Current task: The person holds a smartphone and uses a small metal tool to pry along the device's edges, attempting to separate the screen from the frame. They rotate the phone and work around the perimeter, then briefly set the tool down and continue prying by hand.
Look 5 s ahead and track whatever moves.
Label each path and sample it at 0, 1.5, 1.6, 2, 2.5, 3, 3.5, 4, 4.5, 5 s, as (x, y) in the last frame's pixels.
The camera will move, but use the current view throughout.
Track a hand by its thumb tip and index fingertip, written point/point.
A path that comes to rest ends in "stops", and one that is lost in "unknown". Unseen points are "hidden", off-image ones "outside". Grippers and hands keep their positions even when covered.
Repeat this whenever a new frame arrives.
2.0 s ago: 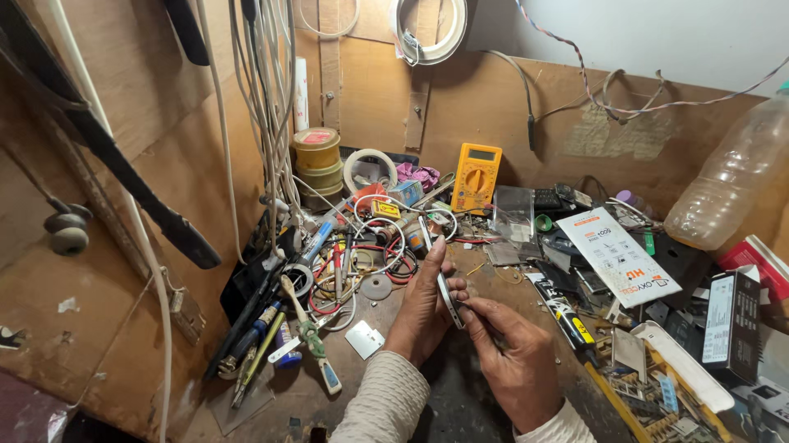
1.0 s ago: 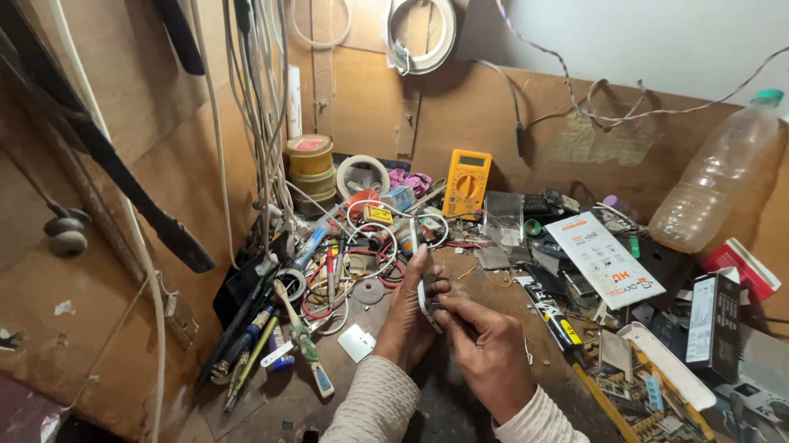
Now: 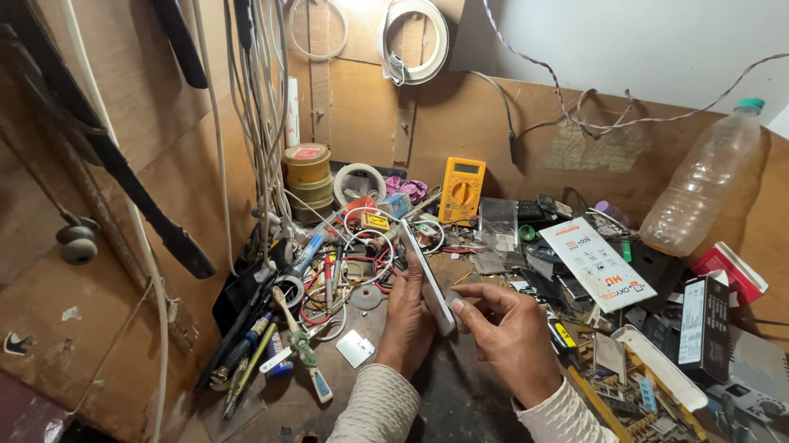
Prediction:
smartphone with black screen and silver edge: (428, 277) (433, 280) (435, 279) (433, 278) (435, 278) (434, 277) (435, 278) (435, 277) (435, 287) (439, 289)
small metal pry tool: (459, 302) (459, 308) (460, 306) (459, 301) (458, 295) (460, 297) (475, 325) (473, 316) (456, 311) (464, 316)
left hand: (408, 254)/(430, 266) (416, 261)/(446, 274) (418, 261)/(450, 277) (417, 261)/(451, 277) (419, 262)/(444, 282) (419, 261)/(444, 278) (421, 258)/(445, 269) (420, 264)/(434, 268) (419, 262)/(434, 265) (431, 268)/(405, 251)
right hand: (456, 306)/(453, 293) (459, 314)/(455, 303) (462, 314)/(459, 306) (459, 309)/(455, 300) (457, 302)/(454, 296) (456, 303)/(457, 291) (457, 300)/(456, 302) (458, 308)/(464, 302) (460, 317)/(462, 321) (468, 321)/(470, 322)

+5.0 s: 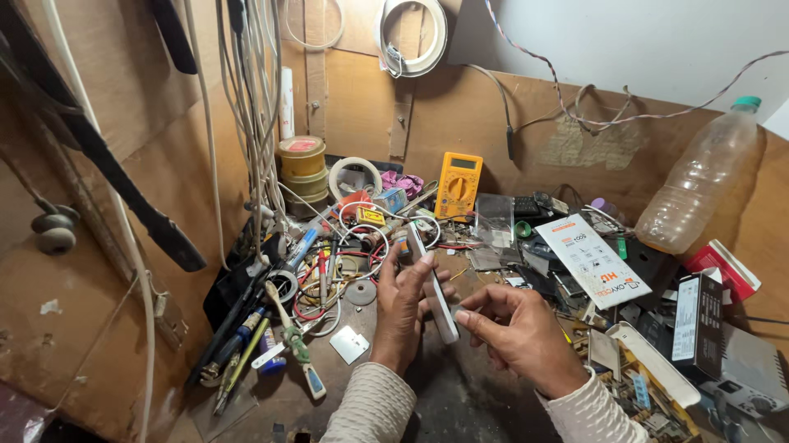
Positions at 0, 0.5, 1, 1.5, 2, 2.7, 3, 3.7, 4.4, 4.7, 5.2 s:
smartphone with black screen and silver edge: (433, 284) (436, 291) (433, 295) (434, 297) (437, 298) (440, 300) (442, 308) (440, 307) (444, 308) stops
small metal pry tool: (457, 311) (458, 314) (451, 303) (444, 292) (448, 295) (455, 300) (468, 319) (467, 320) (466, 321) (475, 303) hidden
left hand: (424, 262)/(398, 245) (422, 261)/(405, 235) (407, 251)/(401, 244) (402, 251)/(400, 246) (403, 254)/(403, 246) (410, 255)/(407, 247) (414, 258)/(410, 249) (414, 257)/(409, 250) (406, 255)/(416, 251) stops
right hand: (461, 316)/(463, 317) (463, 318)/(468, 319) (461, 313)/(467, 310) (447, 292)/(449, 297) (447, 294)/(448, 297) (451, 294)/(451, 298) (450, 297)/(450, 304) (445, 300)/(446, 301) (454, 306)/(458, 307) (465, 297)/(471, 286) (447, 278)/(446, 274)

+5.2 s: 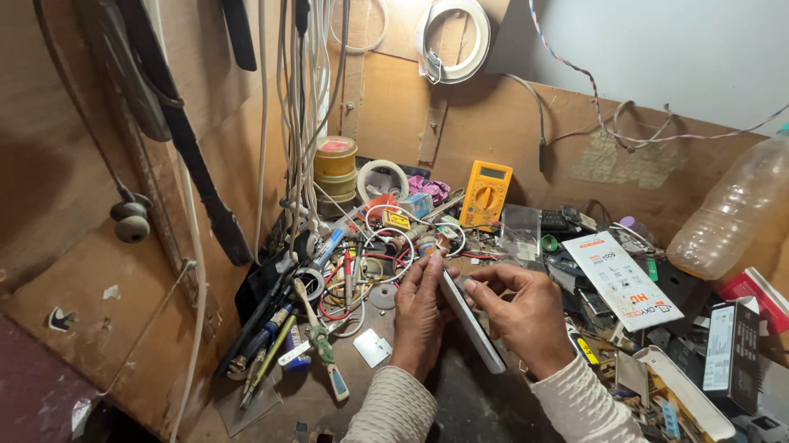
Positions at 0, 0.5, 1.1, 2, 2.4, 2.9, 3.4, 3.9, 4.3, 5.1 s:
smartphone with black screen and silver edge: (469, 315) (470, 318) (470, 318) (469, 318) (470, 318) (471, 318) (473, 318) (473, 320) (474, 323) (460, 337)
small metal pry tool: hidden hidden hidden hidden hidden hidden hidden hidden (462, 274) (552, 333)
left hand: (433, 259)/(444, 255) (433, 261)/(445, 254) (433, 261)/(448, 253) (434, 263)/(453, 256) (435, 261)/(453, 253) (436, 261)/(451, 254) (437, 260)/(455, 256) (436, 263)/(454, 259) (438, 263)/(455, 258) (437, 259)/(449, 272)
right hand: (471, 285)/(470, 281) (465, 281)/(466, 277) (458, 273)/(464, 265) (453, 266)/(453, 265) (457, 266)/(459, 266) (463, 272)/(462, 267) (461, 270)/(463, 264) (464, 275)/(465, 265) (466, 275)/(466, 282) (534, 330)/(535, 336)

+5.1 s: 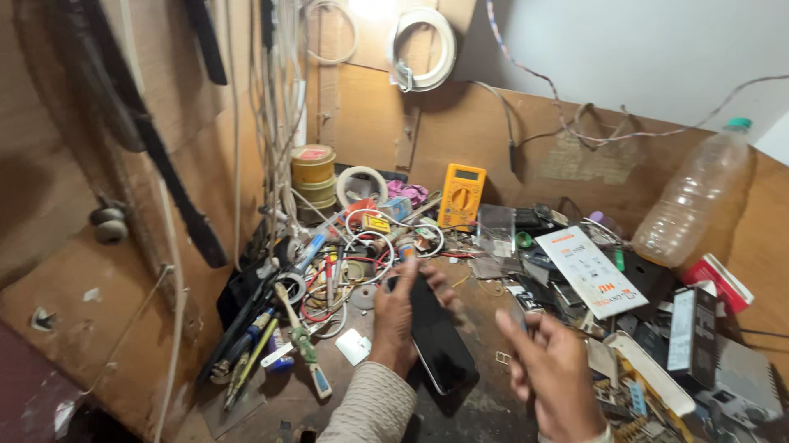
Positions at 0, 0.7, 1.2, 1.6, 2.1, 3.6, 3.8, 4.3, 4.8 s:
smartphone with black screen and silver edge: (436, 332) (447, 314) (483, 290) (458, 285) stops
small metal pry tool: (523, 324) (520, 293) (518, 270) (536, 319) (519, 292) hidden hidden hidden (503, 269)
left hand: (411, 259)/(425, 271) (391, 260)/(393, 256) (517, 334)/(507, 245) (489, 299)/(462, 242) (487, 295)/(445, 253) (487, 285)/(436, 256) stops
right hand: (506, 322)/(508, 329) (485, 326)/(504, 341) (492, 285)/(504, 294) (547, 284)/(514, 291) (505, 286)/(505, 284) (491, 281)/(497, 273) (488, 278)/(493, 272) (489, 275)/(492, 269) (494, 268)/(494, 273)

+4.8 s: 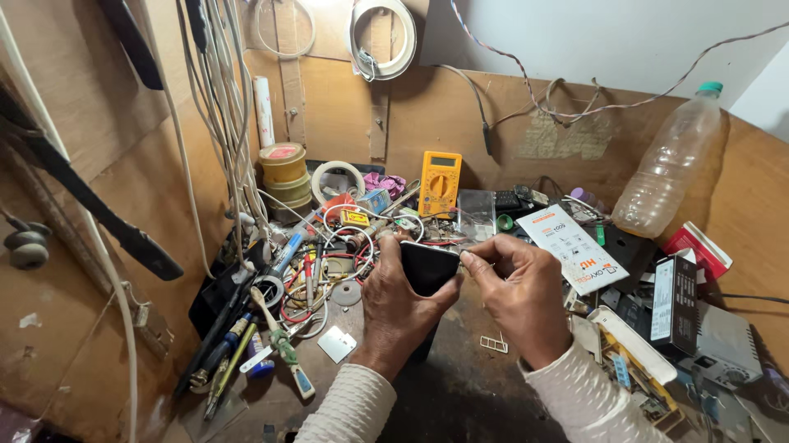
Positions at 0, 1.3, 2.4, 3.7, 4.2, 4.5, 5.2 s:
smartphone with black screen and silver edge: (428, 273) (452, 280) (449, 275) (474, 288) (476, 289) (475, 287) (487, 292)
small metal pry tool: (476, 256) (522, 282) (517, 278) (524, 264) (518, 267) (516, 276) hidden
left hand: (461, 274)/(409, 248) (482, 295)/(449, 239) (479, 287)/(436, 240) (496, 314)/(464, 236) (500, 313)/(466, 237) (499, 310)/(465, 241) (505, 317)/(474, 246)
right hand: (466, 256)/(468, 261) (492, 275)/(489, 259) (494, 268)/(496, 254) (513, 266)/(514, 256) (499, 265)/(500, 255) (501, 267)/(500, 253) (499, 260)/(501, 258)

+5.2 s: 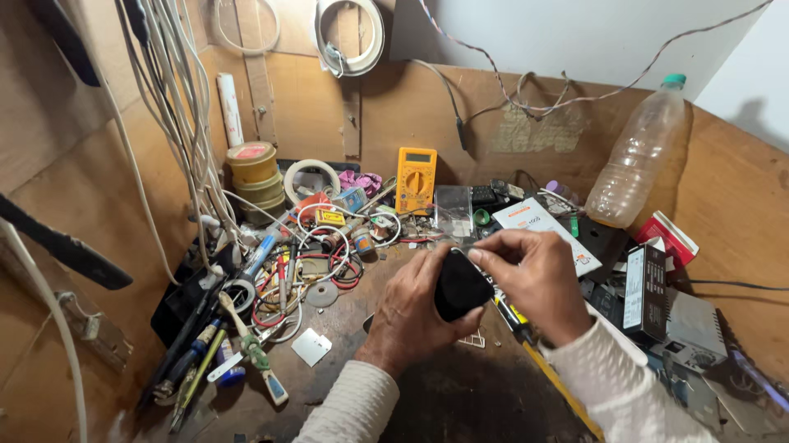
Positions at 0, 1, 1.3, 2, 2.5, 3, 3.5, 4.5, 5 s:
smartphone with black screen and silver edge: (460, 287) (462, 295) (464, 298) (438, 288) (407, 290) (413, 295) (422, 308) (441, 316) (433, 314)
small metal pry tool: hidden hidden hidden (514, 283) (484, 304) (477, 308) (486, 302) (489, 281) (512, 293)
left hand: (479, 310)/(446, 241) (478, 319)/(450, 253) (480, 322)/(457, 256) (454, 318)/(433, 237) (432, 315)/(393, 240) (438, 325)/(407, 249) (443, 341)/(416, 252) (455, 353)/(422, 243) (427, 311)/(364, 256)
right hand: (471, 254)/(474, 252) (470, 257)/(472, 255) (475, 263)/(478, 257) (503, 265)/(499, 268) (455, 294)/(446, 270) (455, 302)/(438, 267) (459, 302)/(437, 274) (463, 283)/(445, 278) (488, 285)/(474, 283)

